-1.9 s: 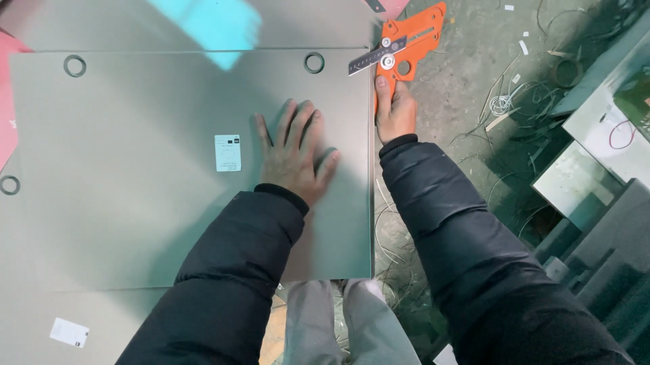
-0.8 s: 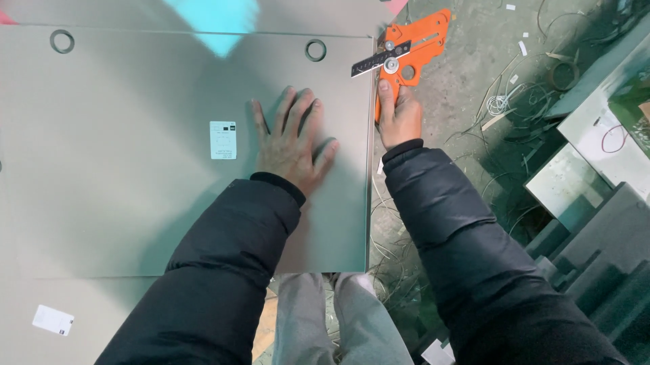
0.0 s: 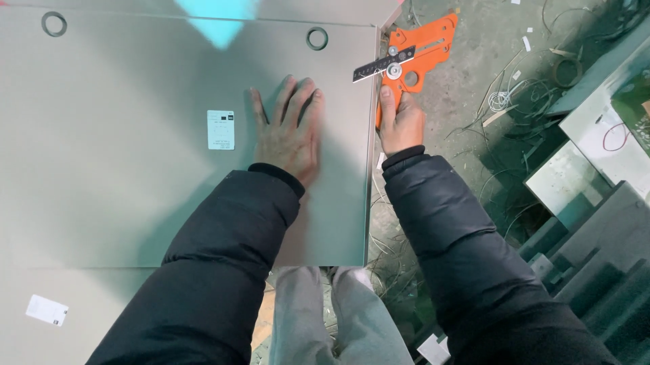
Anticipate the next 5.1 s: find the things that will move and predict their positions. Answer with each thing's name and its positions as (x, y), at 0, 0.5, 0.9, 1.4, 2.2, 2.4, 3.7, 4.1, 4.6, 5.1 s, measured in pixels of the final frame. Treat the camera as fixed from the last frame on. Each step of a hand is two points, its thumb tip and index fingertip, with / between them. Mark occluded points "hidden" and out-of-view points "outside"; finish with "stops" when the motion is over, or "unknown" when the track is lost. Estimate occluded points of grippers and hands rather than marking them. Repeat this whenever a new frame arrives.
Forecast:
orange edge trimmer with blade: (413, 60) (413, 67) (414, 76) (414, 88) (412, 94) (413, 93) (412, 91) (414, 94) (414, 95) (413, 101)
right hand: (387, 88)/(389, 114) (384, 94)/(388, 119) (386, 101)/(392, 127) (386, 113)/(394, 141) (387, 119)/(385, 132) (389, 118)/(387, 125) (407, 87)/(409, 91) (408, 89)/(420, 115) (407, 93)/(411, 95) (406, 101)/(410, 104)

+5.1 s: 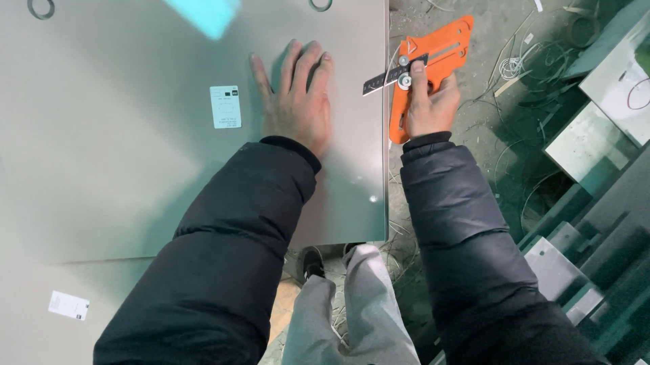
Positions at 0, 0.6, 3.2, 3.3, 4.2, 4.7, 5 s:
orange edge trimmer with blade: (427, 64) (428, 93) (435, 308) (446, 308) (484, 234) (472, 204) (471, 203)
right hand: (420, 64)/(423, 67) (421, 94)/(424, 89) (439, 304)/(433, 301) (450, 305)/(445, 301) (485, 234)/(481, 232) (473, 195)/(476, 196) (471, 194)/(472, 195)

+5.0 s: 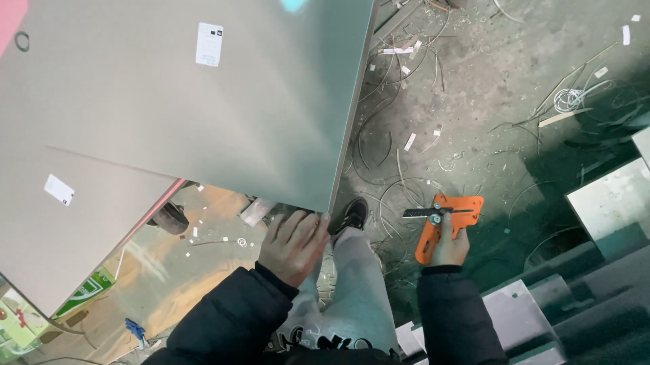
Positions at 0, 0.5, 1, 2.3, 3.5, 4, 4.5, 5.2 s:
orange edge trimmer with blade: (448, 219) (438, 229) (434, 230) (384, 148) (413, 52) (414, 58) (414, 71) (417, 56)
left hand: (331, 234)/(326, 221) (326, 239)/(322, 230) (335, 191)/(334, 198) (313, 128)/(309, 105) (316, 28)/(317, 2) stops
right hand: (448, 209)/(453, 212) (435, 217)/(454, 232) (427, 232)/(439, 224) (402, 144)/(392, 169) (419, 51)/(417, 29) (422, 67)/(418, 39) (419, 76)/(416, 46) (427, 63)/(421, 34)

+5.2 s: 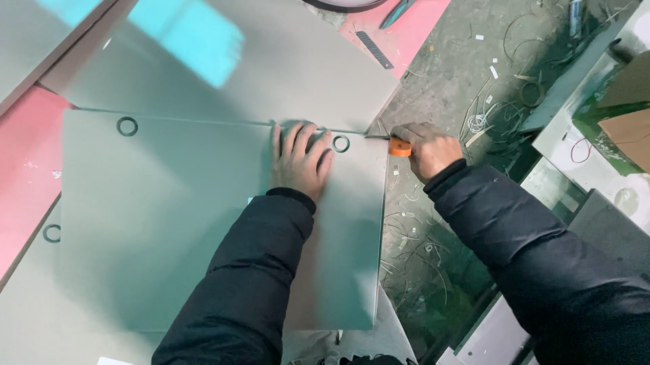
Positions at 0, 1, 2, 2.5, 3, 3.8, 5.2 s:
orange edge trimmer with blade: (400, 147) (398, 173) (401, 155) (400, 172) (408, 156) (402, 152) (403, 158)
right hand: (408, 150)/(399, 133) (397, 172)/(397, 166) (406, 157)/(399, 140) (403, 174)/(399, 162) (404, 158)/(403, 148) (408, 151)/(395, 137) (409, 155)/(395, 139)

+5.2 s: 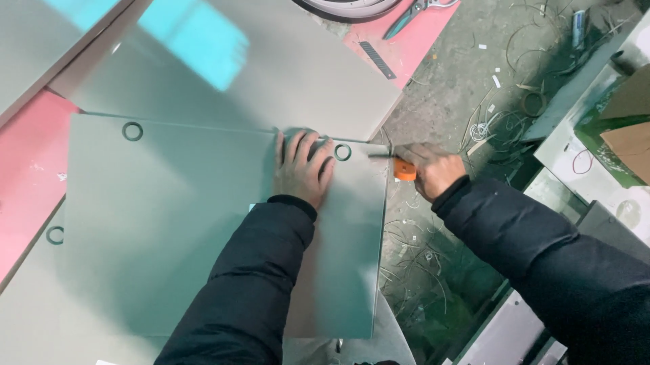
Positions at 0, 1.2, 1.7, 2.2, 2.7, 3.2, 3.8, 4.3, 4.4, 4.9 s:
orange edge trimmer with blade: (405, 169) (409, 174) (435, 212) (460, 194) (450, 199) (450, 190) (458, 188) (452, 194) (454, 193) (452, 183)
left hand: (335, 159)/(331, 143) (335, 159)/(331, 141) (401, 189)/(383, 161) (391, 179)/(376, 156) (381, 171)/(371, 158) (373, 162)/(368, 154) (364, 171)/(363, 177) (420, 192)/(409, 169) (394, 180)/(370, 158) (368, 178)/(367, 161)
right hand: (411, 167)/(397, 150) (405, 176)/(401, 166) (428, 212)/(433, 205) (452, 195)/(456, 189) (443, 198)/(445, 193) (443, 188)/(443, 195) (451, 186)/(452, 189) (447, 193)/(448, 189) (448, 192)/(449, 189) (445, 181)/(447, 190)

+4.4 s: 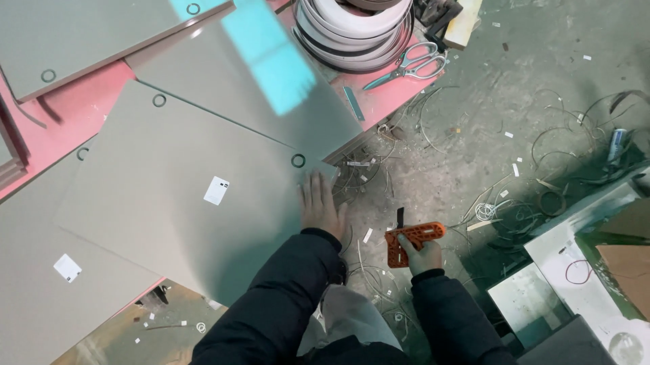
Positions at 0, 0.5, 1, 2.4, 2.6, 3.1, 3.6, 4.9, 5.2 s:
orange edge trimmer with blade: (408, 240) (408, 230) (400, 234) (396, 235) (397, 235) (377, 228) (366, 179) (342, 217) (321, 298)
left hand: (344, 203)/(327, 176) (330, 198)/(330, 181) (331, 173)/(328, 173) (346, 196)/(338, 166) (337, 193)/(336, 168) (297, 270)/(290, 247) (300, 281)/(304, 265) (253, 305)/(254, 278) (249, 300)/(248, 277)
right hand: (401, 237)/(407, 236) (401, 225)/(403, 236) (394, 228)/(395, 232) (386, 233)/(394, 232) (386, 233)/(395, 232) (366, 227)/(375, 224) (355, 188)/(367, 184) (342, 218)/(333, 208) (325, 292)/(310, 284)

